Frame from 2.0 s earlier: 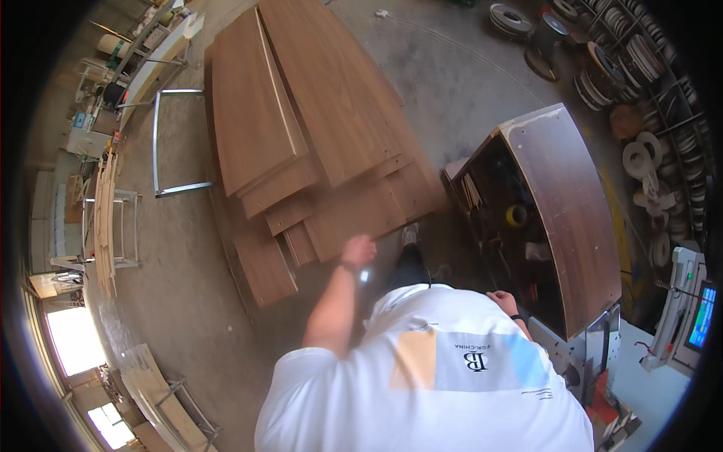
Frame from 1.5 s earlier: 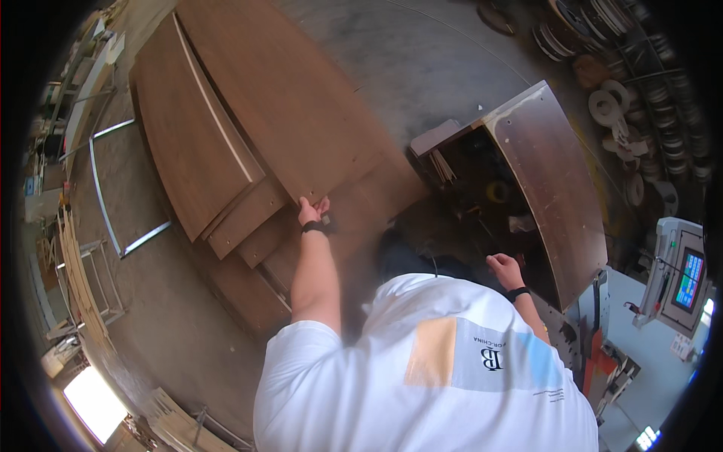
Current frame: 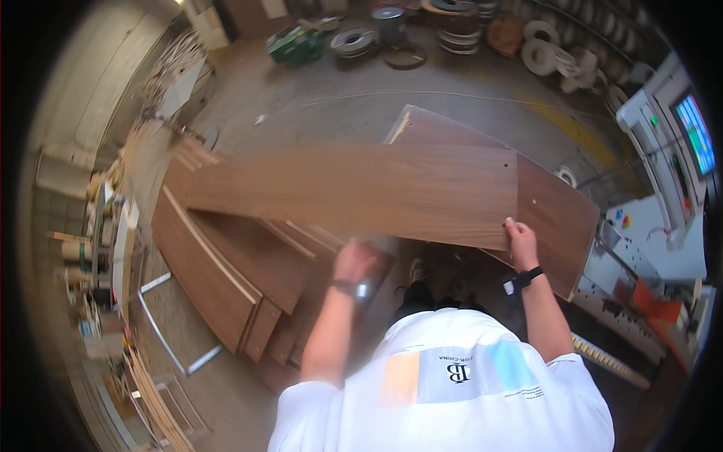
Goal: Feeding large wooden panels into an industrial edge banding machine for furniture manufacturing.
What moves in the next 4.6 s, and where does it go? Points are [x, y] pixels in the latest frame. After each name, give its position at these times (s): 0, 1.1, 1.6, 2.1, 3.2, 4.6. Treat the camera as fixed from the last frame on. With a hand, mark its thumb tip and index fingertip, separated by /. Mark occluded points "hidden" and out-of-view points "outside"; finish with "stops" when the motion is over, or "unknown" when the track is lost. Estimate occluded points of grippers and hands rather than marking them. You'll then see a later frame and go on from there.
long brown wooden panel: [356, 190] [586, 272] [611, 286] [607, 272] [600, 283] [540, 262]
left hand: [354, 236]/[365, 240] [392, 235]/[396, 243] [463, 254]/[465, 262] [409, 220]/[417, 230] [498, 270]/[495, 282] [395, 206]/[398, 218]
right hand: [509, 218]/[503, 226] [587, 338]/[592, 342] [584, 324]/[571, 332] [583, 317]/[574, 327] [614, 335]/[605, 343] [529, 282]/[521, 292]

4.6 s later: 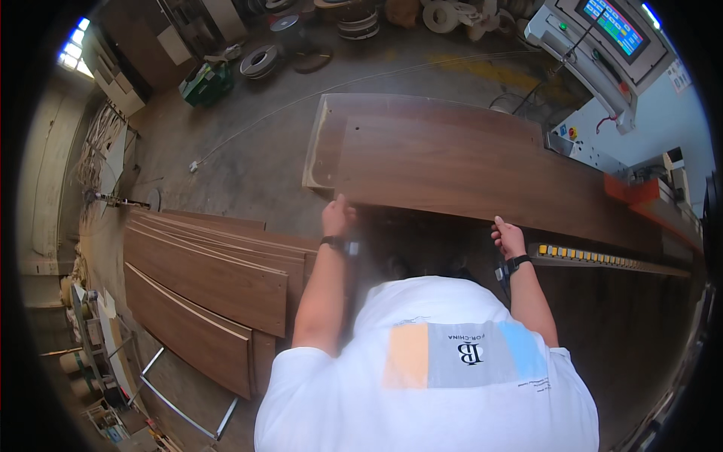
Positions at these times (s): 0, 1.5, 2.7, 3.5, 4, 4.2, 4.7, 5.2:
long brown wooden panel: [497, 184] [594, 209] [627, 226] [653, 241] hidden hidden hidden hidden
left hand: [342, 193]/[348, 204] [374, 252]/[374, 254] [407, 304]/[402, 302] [405, 313]/[400, 311] [384, 330]/[387, 329] [379, 335]/[382, 334] [300, 333]/[305, 332] [307, 328]/[311, 329]
right hand: [498, 216]/[494, 228] [511, 215]/[505, 227] [580, 225]/[574, 237] [502, 314]/[499, 317] [487, 293]/[486, 295] [482, 287]/[483, 289] [447, 286]/[455, 288] [453, 298]/[459, 301]

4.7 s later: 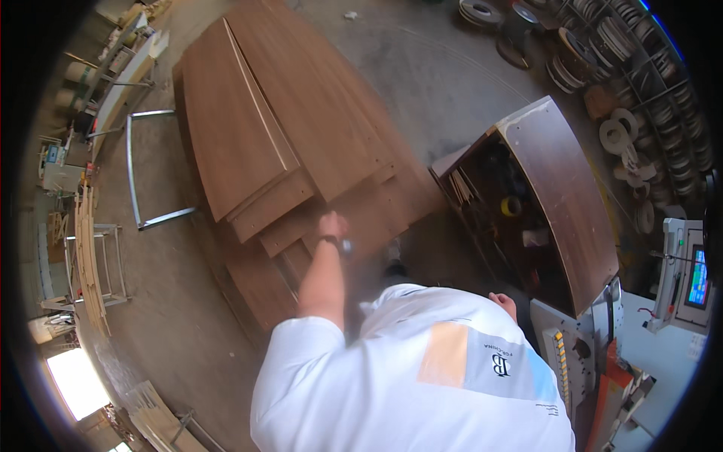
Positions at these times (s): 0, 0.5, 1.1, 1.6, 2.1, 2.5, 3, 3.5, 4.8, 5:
long brown wooden panel: [307, 96] [307, 96] [309, 108] [308, 110] [301, 112] [301, 101] [319, 94] [429, 92] [557, 226] [573, 251]
left hand: [333, 211]/[338, 215] [342, 213]/[343, 217] [330, 197]/[336, 199] [337, 202]/[329, 205] [320, 215]/[317, 216] [323, 184]/[331, 190] [343, 189]/[348, 194] [490, 218]/[492, 215] [476, 155]/[473, 168] [502, 186]/[496, 196]
right hand: [491, 293]/[490, 300] [486, 306]/[484, 312] [484, 302]/[482, 308] [481, 305]/[480, 310] [477, 304]/[476, 309] [483, 308]/[483, 311] [501, 276]/[498, 280] [513, 206]/[501, 205] [580, 341]/[579, 347] [581, 361]/[578, 366]

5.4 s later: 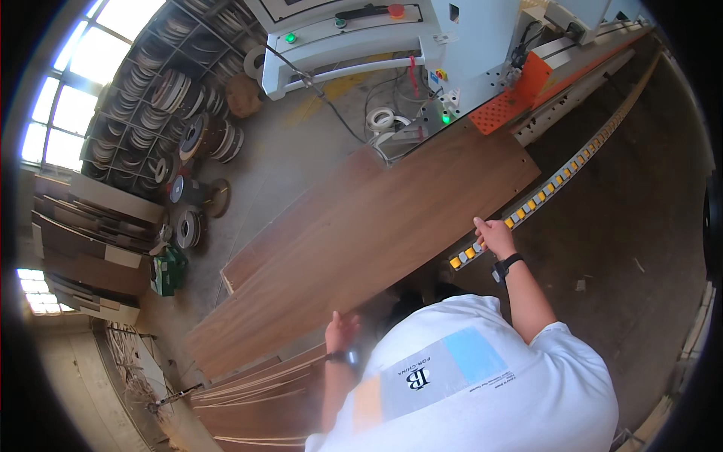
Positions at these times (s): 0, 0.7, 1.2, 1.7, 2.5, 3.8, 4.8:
long brown wooden panel: [371, 237] [379, 224] [401, 205] [405, 216] [343, 266] [392, 237] [464, 187]
left hand: [331, 310]/[342, 310] [311, 319]/[323, 318] [332, 307]/[343, 305] [371, 282]/[384, 285] [315, 309]/[328, 311] [319, 310]/[328, 320] [348, 340]/[349, 341]
right hand: [478, 216]/[482, 233] [482, 207]/[483, 223] [506, 188]/[508, 204] [536, 160]/[538, 176] [452, 218]/[457, 232] [424, 240]/[429, 256] [412, 250]/[415, 263]

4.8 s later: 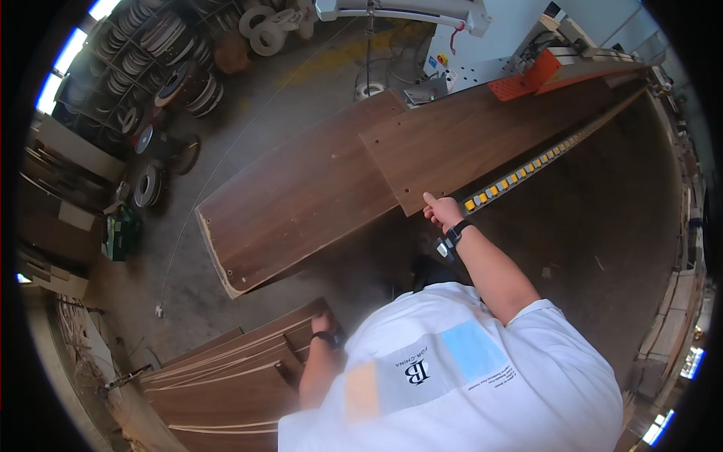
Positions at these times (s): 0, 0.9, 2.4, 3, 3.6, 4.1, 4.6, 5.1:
long brown wooden panel: [503, 127] [551, 114] [595, 110] hidden hidden hidden hidden hidden
wide brown wooden panel: [226, 442] [226, 442] [226, 442] [226, 442] [226, 442] [272, 440] [266, 444] [281, 431]
left hand: [331, 302]/[331, 305] [360, 298]/[360, 301] [390, 311]/[386, 311] [402, 376]/[406, 373] [347, 425]/[350, 423] outside/[336, 449] outside [351, 419]/[358, 409]
right hand: [429, 192]/[430, 207] [492, 155]/[492, 172] [490, 244]/[491, 250] [427, 245]/[434, 245] [394, 297]/[401, 290] [396, 308]/[404, 304] [353, 328]/[358, 325] [350, 352]/[355, 348]

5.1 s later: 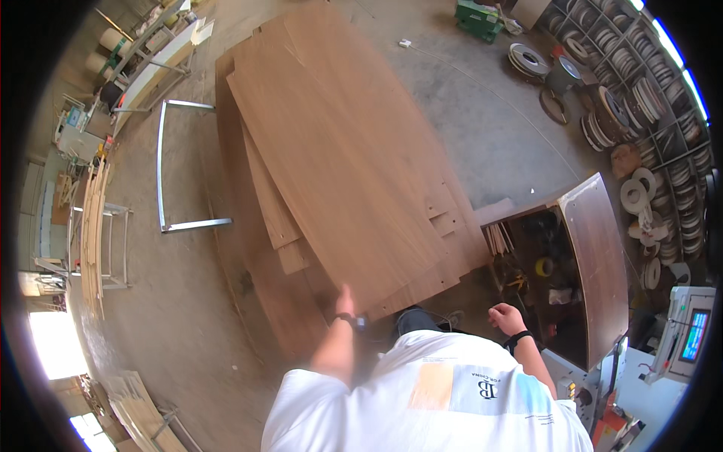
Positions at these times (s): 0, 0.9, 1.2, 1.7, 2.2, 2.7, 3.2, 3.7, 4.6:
wide brown wooden panel: [333, 186] [505, 195] [539, 217] [573, 262] [585, 328] [576, 349] [578, 343] [579, 350] [581, 363]
left hand: [344, 281]/[349, 286] [510, 270]/[512, 277] [434, 213]/[435, 219] [464, 226]/[462, 236] [523, 276]/[518, 283] [542, 278]/[537, 284] [540, 262]/[532, 270] [540, 279]/[531, 286] [546, 277]/[534, 287]
right hand: [492, 307]/[491, 310] [559, 271]/[551, 274] [595, 289]/[585, 295] [589, 348]/[578, 353] [562, 418]/[558, 418] [553, 412]/[541, 412] [561, 409]/[549, 409] [561, 411]/[550, 412] [556, 443]/[551, 442]

